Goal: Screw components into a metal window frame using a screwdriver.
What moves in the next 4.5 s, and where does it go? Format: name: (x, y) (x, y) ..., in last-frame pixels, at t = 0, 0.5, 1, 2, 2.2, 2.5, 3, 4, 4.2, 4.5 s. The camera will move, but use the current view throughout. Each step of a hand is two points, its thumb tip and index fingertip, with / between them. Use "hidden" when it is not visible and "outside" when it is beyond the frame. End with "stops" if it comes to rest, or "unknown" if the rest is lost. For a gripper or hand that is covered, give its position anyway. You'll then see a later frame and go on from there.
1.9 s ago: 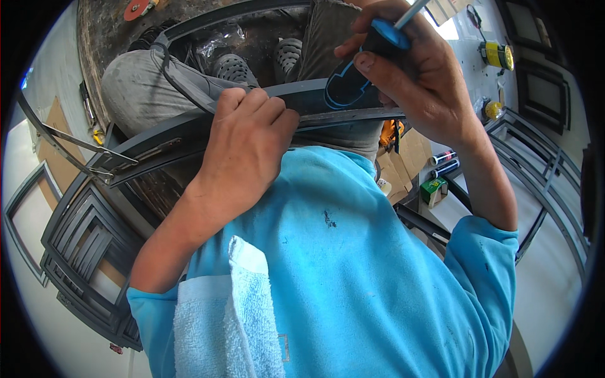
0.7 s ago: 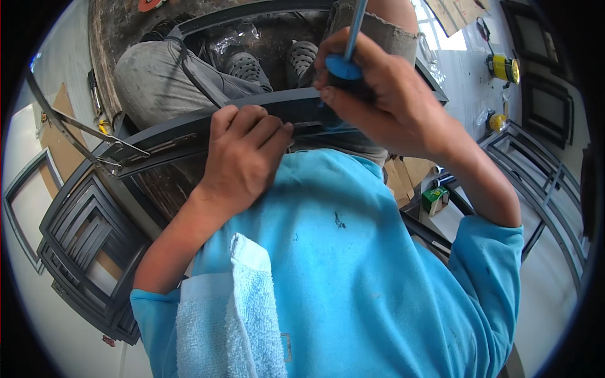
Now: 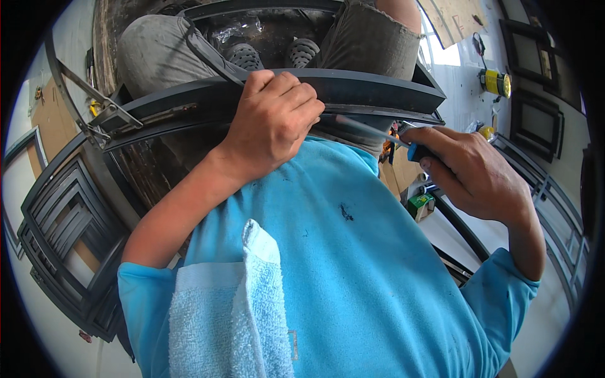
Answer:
blue and black screwdriver: (414, 151) (409, 148) (401, 135) (420, 124) (411, 130) (400, 131) (384, 123) (388, 127) (388, 125) (376, 127)
dark metal window frame with hinge arm: (320, 91) (328, 88) (327, 89) (321, 88) (316, 88) (314, 88) (322, 86) (305, 89) (305, 88) (310, 86)
black rubber seal strip: (210, 64) (208, 60) (206, 61) (205, 57) (205, 57) (207, 56) (205, 59) (197, 57) (196, 57) (199, 61)
left hand: (311, 119)/(321, 107) (317, 115)/(321, 108) (316, 118)/(319, 110) (300, 119)/(312, 100) (294, 121)/(305, 106) (295, 120)/(304, 106) (305, 120)/(314, 110) (275, 116)/(288, 107) (281, 121)/(292, 108) (290, 120)/(298, 108)
right hand: (431, 163)/(410, 141) (429, 164)/(405, 138) (421, 147)/(398, 117) (465, 147)/(428, 106) (453, 149)/(415, 115) (444, 149)/(407, 123) (424, 129)/(388, 110) (437, 148)/(392, 112) (433, 141)/(389, 109) (423, 137)/(378, 118)

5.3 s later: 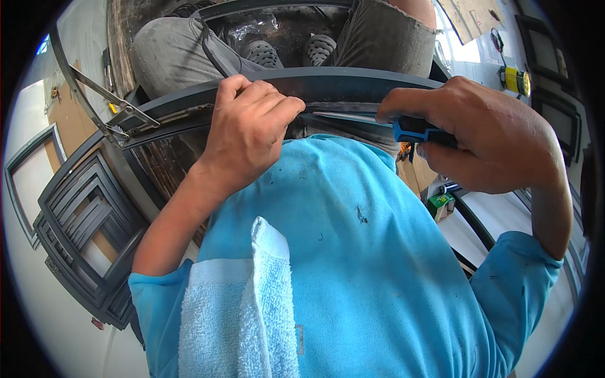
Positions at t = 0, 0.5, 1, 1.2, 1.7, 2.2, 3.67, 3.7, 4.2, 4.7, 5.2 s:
blue and black screwdriver: (397, 128) (381, 130) (442, 109) (432, 114) (390, 119) (368, 116) (350, 19) (351, 6) (324, 53) (334, 48) (417, 132)
dark metal window frame with hinge arm: (314, 89) (314, 89) (338, 89) (323, 88) (303, 89) (305, 87) (299, 90) (298, 90) (290, 91) (296, 88) (302, 89)
black rubber seal strip: (212, 59) (209, 62) (211, 73) (210, 63) (200, 61) (197, 64) (202, 66) (200, 67) (202, 66) (198, 63) (195, 68)
left hand: (285, 115)/(297, 107) (285, 117)/(298, 109) (323, 125)/(328, 113) (305, 125)/(311, 110) (267, 114)/(281, 106) (279, 120)/(288, 110) (271, 121)/(289, 110) (271, 121)/(288, 110) (278, 120)/(280, 109) (284, 121)/(289, 109) (294, 121)/(294, 109)
right hand: (437, 149)/(395, 114) (422, 134)/(375, 106) (474, 125)/(434, 85) (463, 134)/(426, 93) (422, 127)/(385, 98) (402, 128)/(347, 91) (352, 18)/outside (356, 24)/outside (318, 61)/(307, 27) (323, 66)/(309, 41) (439, 146)/(409, 114)

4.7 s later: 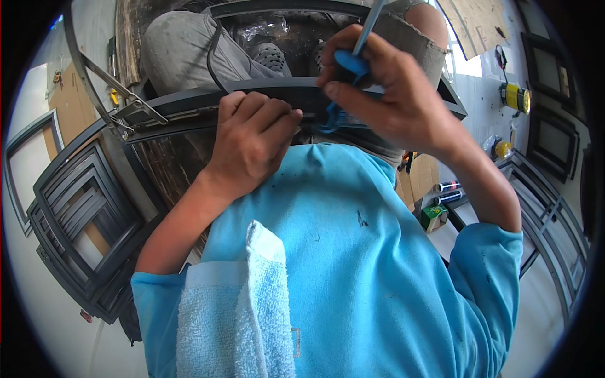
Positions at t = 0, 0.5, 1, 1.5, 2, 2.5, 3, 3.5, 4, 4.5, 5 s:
blue and black screwdriver: (351, 64) (420, 149) (369, 128) (386, 134) (337, 133) (441, 94) (405, 123) (423, 103) (423, 86) (393, 131) (354, 137)
dark metal window frame with hinge arm: (306, 97) (312, 99) (311, 98) (312, 96) (314, 97) (327, 100) (299, 99) (333, 100) (364, 101) (304, 101) (296, 98)
black rubber seal strip: (210, 64) (206, 69) (206, 69) (213, 66) (210, 67) (217, 70) (203, 69) (203, 79) (211, 79) (207, 65) (203, 75)
left hand: (292, 129)/(299, 118) (302, 130)/(303, 118) (297, 126)/(304, 113) (299, 127)/(307, 113) (298, 126)/(306, 114) (307, 131)/(315, 127) (276, 122)/(283, 115) (314, 130)/(320, 123) (336, 134)/(344, 126) (277, 123)/(283, 118) (284, 125)/(289, 117)
right hand: (339, 80)/(328, 55) (439, 163)/(414, 131) (425, 150)/(390, 131) (424, 180)/(397, 141) (393, 171)/(383, 151) (473, 118)/(429, 73) (463, 166)/(423, 116) (473, 139)/(439, 93) (476, 123)/(442, 73) (452, 159)/(416, 126) (416, 177)/(385, 151)

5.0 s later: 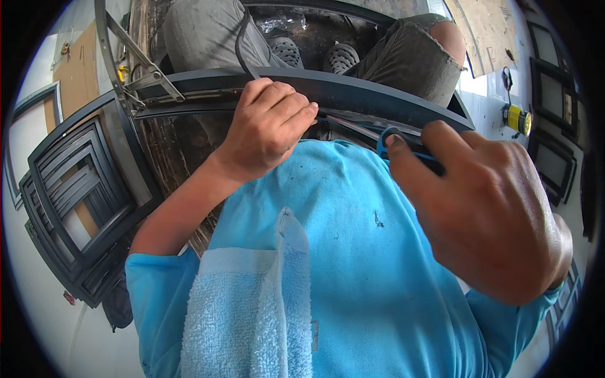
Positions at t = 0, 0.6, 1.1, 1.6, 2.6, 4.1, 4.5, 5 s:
blue and black screwdriver: (385, 138) (459, 117) (448, 77) (379, 66) (402, 41) (353, 76) (405, 30) (368, 45)
dark metal window frame with hinge arm: (325, 94) (362, 102) (321, 93) (311, 91) (308, 92) (305, 91) (297, 91) (303, 89)
black rubber seal strip: (238, 53) (251, 52) (244, 47) (245, 51) (243, 52) (245, 41) (240, 44) (245, 45)
left hand: (309, 117)/(316, 110) (335, 125)/(347, 120) (289, 114)/(303, 109) (298, 121)/(306, 109) (305, 119)/(306, 109) (282, 115)/(287, 109) (275, 114)/(286, 108) (283, 118)/(291, 106)
right hand: (434, 184)/(412, 155) (508, 162)/(479, 113) (425, 103)/(425, 39) (355, 86)/(354, 48) (366, 60)/(357, 30) (343, 87)/(337, 53) (361, 57)/(362, 16) (345, 61)/(338, 29)

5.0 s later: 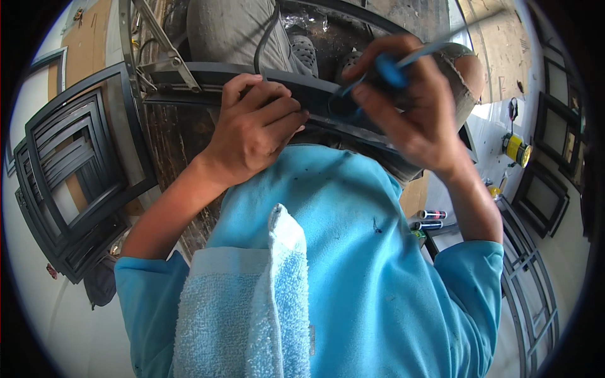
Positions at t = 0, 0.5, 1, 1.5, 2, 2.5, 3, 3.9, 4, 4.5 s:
blue and black screwdriver: (389, 72) (385, 95) (435, 83) (420, 84) (459, 68) (480, 64) (474, 74) (449, 57) (453, 60) (458, 58)
dark metal window frame with hinge arm: (314, 99) (322, 107) (343, 117) (327, 107) (360, 69) (381, 63) (369, 68) (419, 89) (429, 97) (425, 91)
black rubber seal strip: (260, 47) (261, 55) (257, 54) (262, 43) (293, 18) outside outside outside outside outside
left hand: (291, 126)/(299, 115) (303, 130)/(310, 123) (311, 138)/(324, 126) (294, 128)/(313, 116) (329, 102)/(348, 88) (352, 88)/(368, 81) (333, 91)/(350, 80) (316, 86)/(316, 69) stops
right hand: (364, 84)/(363, 51) (367, 101)/(369, 75) (411, 96)/(415, 73) (399, 96)/(404, 75) (437, 73)/(445, 54) (462, 65)/(469, 43) (451, 76)/(458, 49) (438, 71)/(441, 45) (441, 74)/(444, 48) (445, 69)/(453, 48)

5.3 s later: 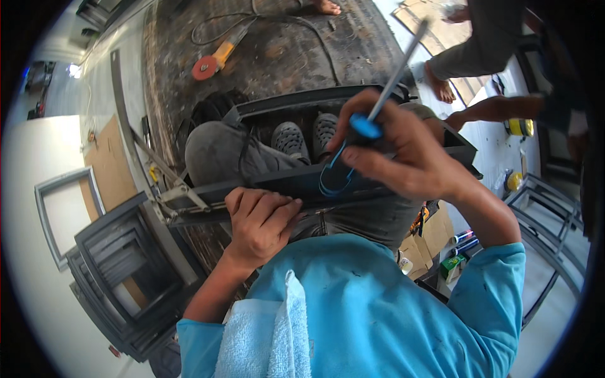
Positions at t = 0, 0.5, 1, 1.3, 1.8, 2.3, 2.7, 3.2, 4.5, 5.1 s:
blue and black screwdriver: (365, 128) (332, 141) (339, 120) (311, 177) (344, 93) (305, 140) (320, 104) (319, 132) (304, 99) (280, 163)
dark metal window frame with hinge arm: (304, 185) (296, 189) (299, 195) (298, 190) (297, 192) (288, 195) (291, 197) (282, 195) (282, 198) (270, 195)
black rubber seal strip: (241, 161) (244, 163) (244, 168) (242, 165) (240, 167) (243, 167) (240, 167) (235, 169) stops
left hand: (296, 213)/(295, 205) (296, 218)/(291, 207) (298, 221)/(291, 211) (293, 218)/(284, 209) (292, 219)/(283, 210) (287, 222)/(279, 213) (288, 221)/(278, 211) (261, 229)/(265, 217) (267, 223)/(269, 212) (270, 220)/(269, 212)
right hand: (346, 161)/(341, 129) (321, 154)/(317, 126) (307, 168)/(299, 138) (317, 196)/(307, 171) (295, 157)/(282, 129) (295, 164)/(285, 138) (306, 145)/(293, 113) (304, 158)/(296, 132) (275, 173)/(263, 149) (273, 183)/(260, 154)

